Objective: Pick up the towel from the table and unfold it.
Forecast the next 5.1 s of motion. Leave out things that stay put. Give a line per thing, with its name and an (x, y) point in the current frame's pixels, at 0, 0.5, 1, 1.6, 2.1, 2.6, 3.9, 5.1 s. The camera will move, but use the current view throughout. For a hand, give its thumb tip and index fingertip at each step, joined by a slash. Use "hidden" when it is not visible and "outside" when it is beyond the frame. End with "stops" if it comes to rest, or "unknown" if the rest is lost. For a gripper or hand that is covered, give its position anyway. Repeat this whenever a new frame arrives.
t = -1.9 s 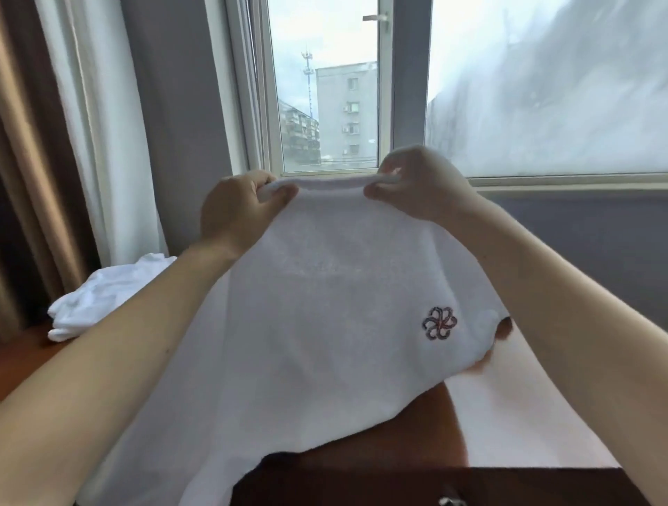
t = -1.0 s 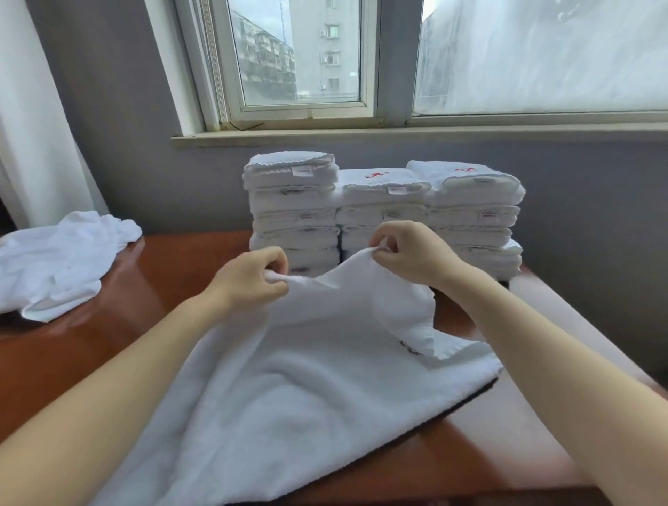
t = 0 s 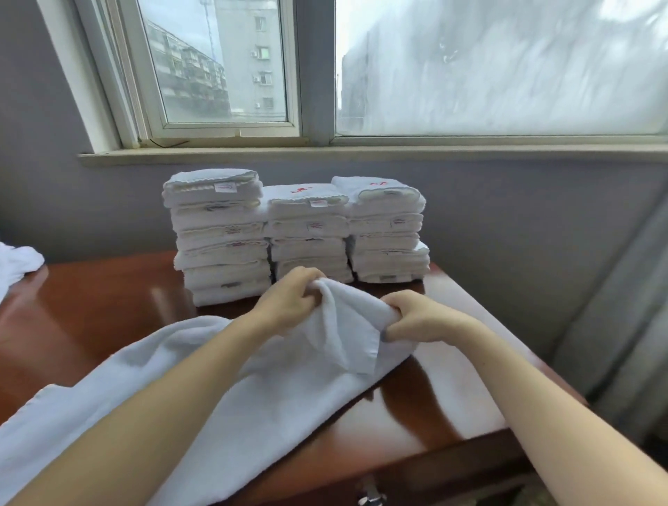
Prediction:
white towel with red flower logo: (266, 402) (297, 376) (319, 412) (305, 415) (321, 400) (329, 387) (282, 424) (274, 378)
left hand: (318, 292)/(327, 288) (310, 209)/(315, 216) (372, 303)/(372, 288) (356, 343)/(367, 316) (349, 315)/(350, 288) (325, 281)/(330, 283) (241, 338)/(256, 335) (229, 314)/(228, 316)
right hand: (387, 337)/(386, 329) (403, 213)/(396, 227) (432, 296)/(421, 282) (396, 362)/(395, 335) (443, 246)/(422, 242) (426, 211)/(411, 210) (300, 334)/(280, 331) (285, 302)/(288, 302)

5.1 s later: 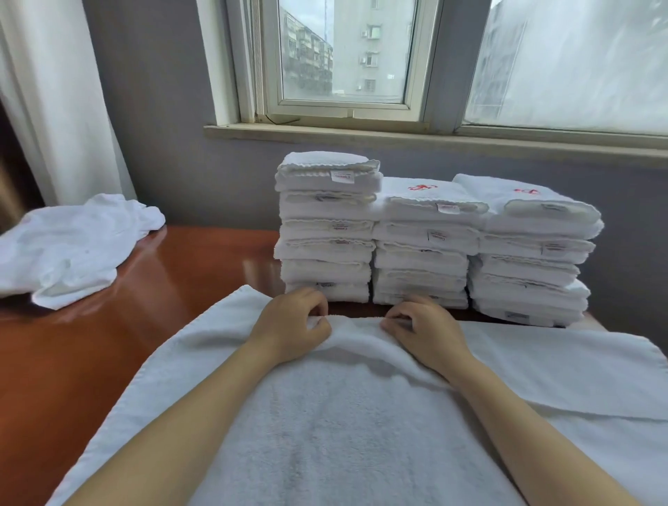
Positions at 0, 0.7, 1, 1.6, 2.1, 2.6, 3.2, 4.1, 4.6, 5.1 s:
white towel with red flower logo: (360, 407) (362, 416) (374, 412) (369, 433) (387, 455) (373, 453) (348, 434) (309, 419) (314, 400) (324, 408)
left hand: (322, 320)/(320, 321) (323, 332)/(329, 323) (319, 333)/(333, 309) (237, 345)/(254, 305) (266, 341)/(288, 330) (197, 377)/(204, 364) (165, 326)/(167, 321) (172, 316)/(159, 339) (162, 291)/(157, 286) (176, 306)/(164, 314)
right hand: (384, 319)/(386, 319) (357, 321)/(347, 325) (363, 340)/(347, 325) (348, 329)/(343, 329) (339, 405)/(319, 393) (346, 399)/(314, 388) (275, 340)/(266, 327) (221, 328)/(213, 338) (250, 300)/(235, 299) (243, 335)/(239, 325)

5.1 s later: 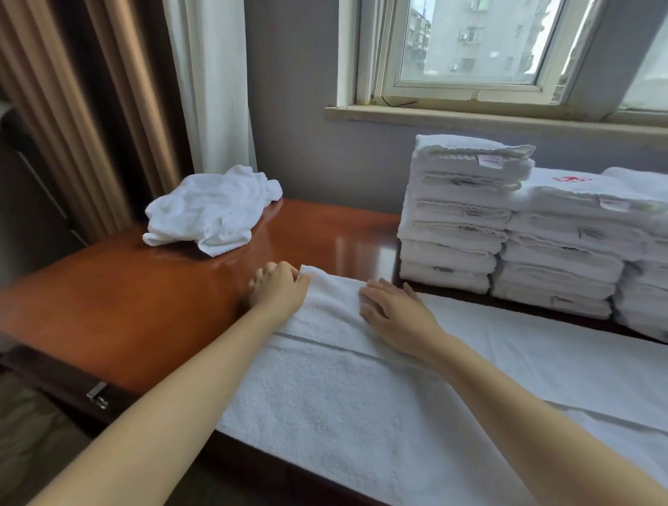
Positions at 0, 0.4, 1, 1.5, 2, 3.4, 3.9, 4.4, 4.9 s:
white towel with red flower logo: (433, 386) (433, 383) (448, 405) (504, 421) (535, 447) (496, 355) (511, 372) (436, 367) (479, 381)
left hand: (306, 268)/(292, 274) (298, 258)/(295, 264) (335, 300)/(340, 285) (338, 442)/(348, 383) (288, 458)/(307, 439) (357, 311)/(357, 284) (365, 323)/(368, 293) (558, 446)/(620, 441) (662, 487)/(624, 468)
right hand: (365, 303)/(358, 294) (359, 306)/(359, 284) (370, 320)/(373, 301) (357, 419)/(344, 374) outside/(353, 450) (411, 309)/(403, 305) (420, 338)/(406, 312) (644, 487)/(627, 449) outside

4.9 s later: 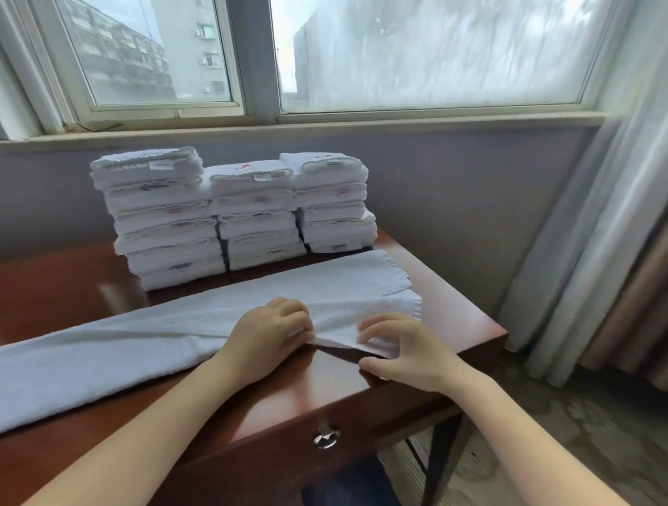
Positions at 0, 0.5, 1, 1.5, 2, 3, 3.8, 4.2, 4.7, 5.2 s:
white towel with red flower logo: (193, 334) (207, 318) (203, 320) (173, 331) (231, 316) (189, 329) (258, 311) (289, 305) (292, 305) (267, 314)
left hand: (314, 331)/(305, 335) (305, 271)/(301, 274) (302, 261)/(302, 266) (258, 265)/(266, 264) (29, 355)/(41, 347) outside (169, 254)/(189, 259) (192, 308)/(196, 288) (197, 321)/(191, 291) (254, 300)/(254, 276)
right hand: (359, 361)/(355, 344) (388, 270)/(398, 284) (380, 252)/(379, 256) (289, 285)/(284, 267) (101, 346)/(95, 323) (37, 374)/(40, 350) (189, 275)/(194, 282) (242, 293)/(238, 258) (213, 313)/(218, 286) (293, 284)/(290, 260)

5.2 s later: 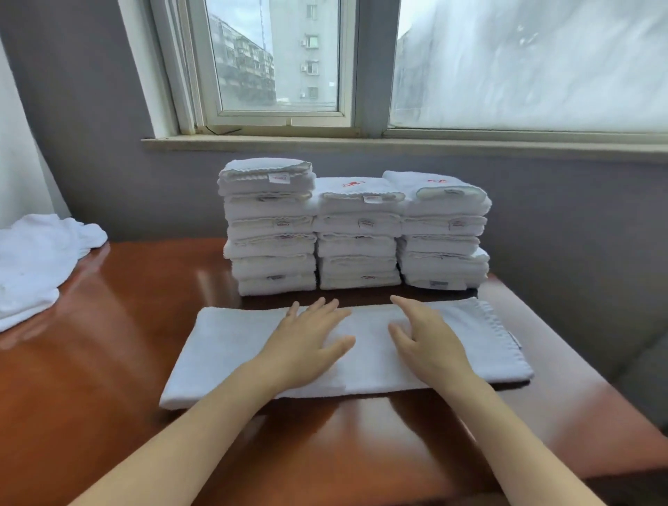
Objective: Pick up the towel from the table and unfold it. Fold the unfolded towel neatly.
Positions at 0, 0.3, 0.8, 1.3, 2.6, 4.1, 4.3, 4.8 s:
white towel with red flower logo: (360, 349) (327, 347) (336, 348) (324, 347) (270, 356) (306, 410) (303, 396) (357, 204)
left hand: (351, 334)/(352, 304) (438, 346)/(437, 316) (447, 340)/(452, 316) (341, 272)/(347, 273) (241, 307)/(252, 298) (244, 403)/(269, 360) (248, 392)/(273, 325) (289, 215)/(314, 142)
right hand: (392, 322)/(392, 293) (474, 329)/(484, 304) (479, 328)/(472, 300) (361, 291)/(375, 226) (284, 333)/(295, 300) (358, 403)/(338, 342) (367, 388)/(347, 313) (413, 227)/(412, 138)

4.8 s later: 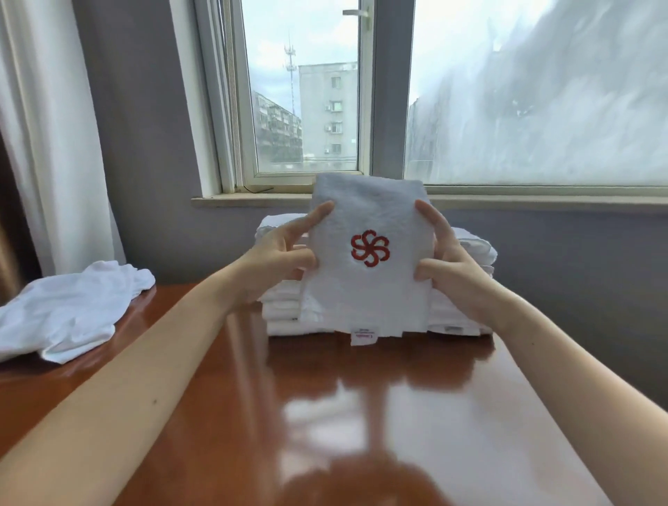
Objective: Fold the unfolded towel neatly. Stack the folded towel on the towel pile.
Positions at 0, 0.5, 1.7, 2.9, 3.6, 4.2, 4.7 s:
white towel with red flower logo: (367, 256) (381, 190) (367, 228) stops
white towel with red logo: (68, 310) (68, 310) (68, 310) (68, 310) (78, 313) (142, 390) (161, 405)
left hand: (313, 264)/(334, 207) (344, 194)/(355, 156) (305, 221)/(303, 207) (34, 347)/(53, 312) (24, 287)/(38, 295) (114, 351)/(128, 345) (107, 331)/(104, 344)
right hand: (416, 274)/(411, 203) (414, 195)/(409, 153) (323, 209)/(317, 196) (91, 338)/(83, 314) (92, 315)/(89, 273) (135, 424)/(146, 428) (160, 342)/(152, 338)

